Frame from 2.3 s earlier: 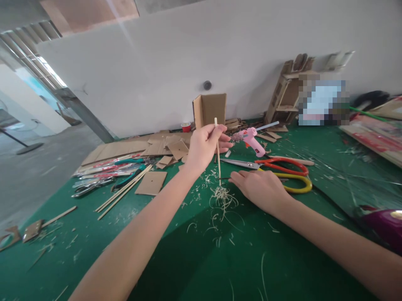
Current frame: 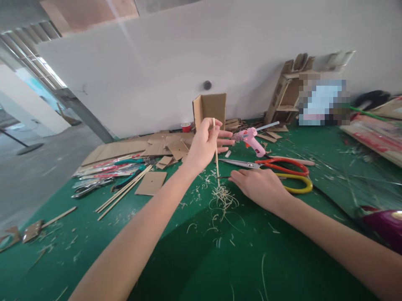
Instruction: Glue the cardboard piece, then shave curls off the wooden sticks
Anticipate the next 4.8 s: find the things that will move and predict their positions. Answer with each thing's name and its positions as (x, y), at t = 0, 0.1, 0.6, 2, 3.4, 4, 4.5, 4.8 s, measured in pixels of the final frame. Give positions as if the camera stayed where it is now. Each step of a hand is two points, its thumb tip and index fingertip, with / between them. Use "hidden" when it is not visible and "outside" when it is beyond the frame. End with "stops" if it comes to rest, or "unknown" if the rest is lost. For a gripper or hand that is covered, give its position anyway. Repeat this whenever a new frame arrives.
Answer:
thin wooden stick: (217, 154) (216, 154) (216, 154) (217, 153) (216, 154) (218, 152) (223, 156) (244, 158)
slim utility knife: (227, 178) (228, 178) (227, 179) (228, 180) (228, 183) (230, 181) (259, 143) (279, 146)
left hand: (221, 125)/(223, 126) (221, 125)/(223, 128) (223, 125)/(224, 128) (222, 125)/(225, 128) (217, 122)/(224, 128) (223, 129)/(227, 131) (233, 149)/(236, 146) (238, 161)/(237, 165)
right hand: (233, 178)/(241, 180) (233, 179)/(241, 181) (233, 180)/(241, 181) (234, 182)/(241, 183) (233, 183)/(240, 185) (236, 181)/(239, 183) (259, 156)/(252, 151) (272, 145)/(266, 145)

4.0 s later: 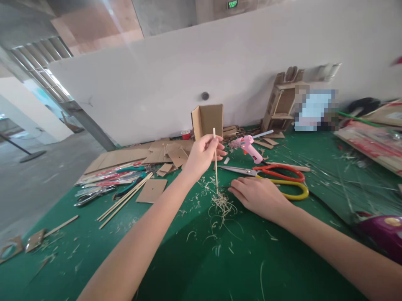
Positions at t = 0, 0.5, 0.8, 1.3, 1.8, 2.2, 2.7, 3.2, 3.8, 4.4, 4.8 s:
thin wooden stick: (215, 161) (221, 165) (240, 167) (226, 165) (221, 167) (216, 168) (220, 166) stops
slim utility knife: (228, 189) (254, 152) (272, 155) (265, 162) (247, 165) (234, 173) (238, 167) (235, 167) (232, 190) (233, 170) (233, 176)
left hand: (220, 139)/(223, 141) (229, 158)/(232, 155) (233, 170)/(234, 173) (202, 161)/(203, 166) (202, 140)/(203, 141) (209, 142)/(207, 137) (219, 144)/(223, 136) (218, 142)/(222, 136) (219, 141)/(224, 137) (220, 142)/(226, 135) (220, 141)/(223, 141)
right hand: (233, 188)/(237, 190) (254, 165)/(247, 159) (265, 155)/(260, 154) (250, 162)/(251, 164) (243, 169)/(239, 176) (243, 176)/(236, 175) (246, 165)/(251, 170) (242, 169)/(248, 173) (238, 185)/(246, 186) (240, 172)/(247, 176) (238, 178)/(246, 181)

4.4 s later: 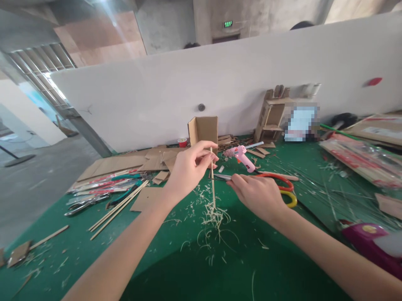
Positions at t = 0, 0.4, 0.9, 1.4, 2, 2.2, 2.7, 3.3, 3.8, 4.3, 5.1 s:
thin wooden stick: (212, 177) (213, 177) (211, 174) (210, 174) (209, 172) (207, 169) (208, 169) stops
slim utility knife: (227, 180) (227, 186) (223, 185) (223, 192) (223, 187) (222, 191) (222, 193) (222, 188) (222, 183) (223, 193) (221, 190)
left hand: (214, 155)/(219, 149) (214, 154)/(216, 153) (213, 154)/(217, 155) (211, 154)/(215, 155) (208, 151)/(212, 153) (205, 150)/(208, 152) (208, 157)/(211, 156) stops
right hand: (233, 182)/(240, 186) (231, 188)/(239, 191) (228, 188)/(237, 191) (228, 191)/(238, 195) (228, 189)/(237, 191) (227, 192)/(237, 195) (227, 193)/(236, 196) (228, 189)/(237, 193) (228, 183)/(237, 188) (229, 193)/(237, 196) (227, 190)/(236, 193)

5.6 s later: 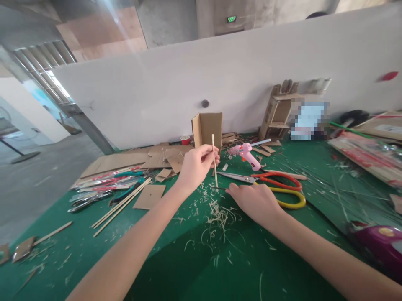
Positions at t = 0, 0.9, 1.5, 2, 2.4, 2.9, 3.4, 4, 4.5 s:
thin wooden stick: (215, 162) (213, 164) (214, 163) (215, 165) (215, 165) (213, 166) (217, 169) (221, 172) (224, 170)
slim utility knife: (225, 189) (224, 188) (224, 192) (226, 184) (225, 181) (224, 194) (231, 186) (230, 173) (232, 175)
left hand: (216, 153)/(220, 154) (216, 153)/(219, 154) (216, 152)/(221, 154) (216, 153)/(221, 154) (216, 153)/(222, 154) (215, 153)/(219, 149) (218, 150)/(219, 136) (220, 149)/(224, 151) (227, 147)/(230, 153)
right hand: (230, 188)/(239, 192) (229, 188)/(238, 191) (230, 191)/(239, 193) (232, 187)/(241, 190) (231, 184)/(240, 188) (229, 192)/(236, 195) (237, 188)/(234, 186) (237, 174)/(239, 174) (237, 175)/(243, 180)

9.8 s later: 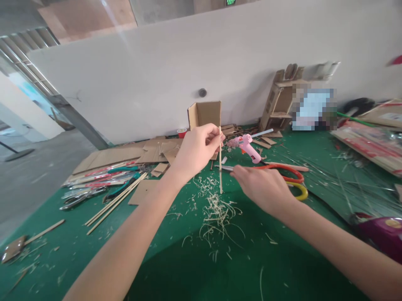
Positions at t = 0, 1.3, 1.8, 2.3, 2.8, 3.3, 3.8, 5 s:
slim utility knife: (230, 169) (226, 169) (234, 168) (231, 182) (231, 180) (243, 171) (244, 163) (236, 170)
left hand: (224, 137)/(223, 142) (220, 138)/(219, 144) (224, 141)/(225, 149) (224, 141)/(226, 149) (223, 140)/(226, 148) (217, 139)/(217, 147) (215, 137)/(215, 146) (219, 139)/(220, 145)
right hand: (236, 177)/(242, 181) (234, 175)/(239, 179) (239, 169)/(245, 173) (237, 182)/(243, 185) (237, 181)/(242, 184) (244, 175)/(238, 171) (247, 171)/(241, 172) (240, 174)/(238, 176)

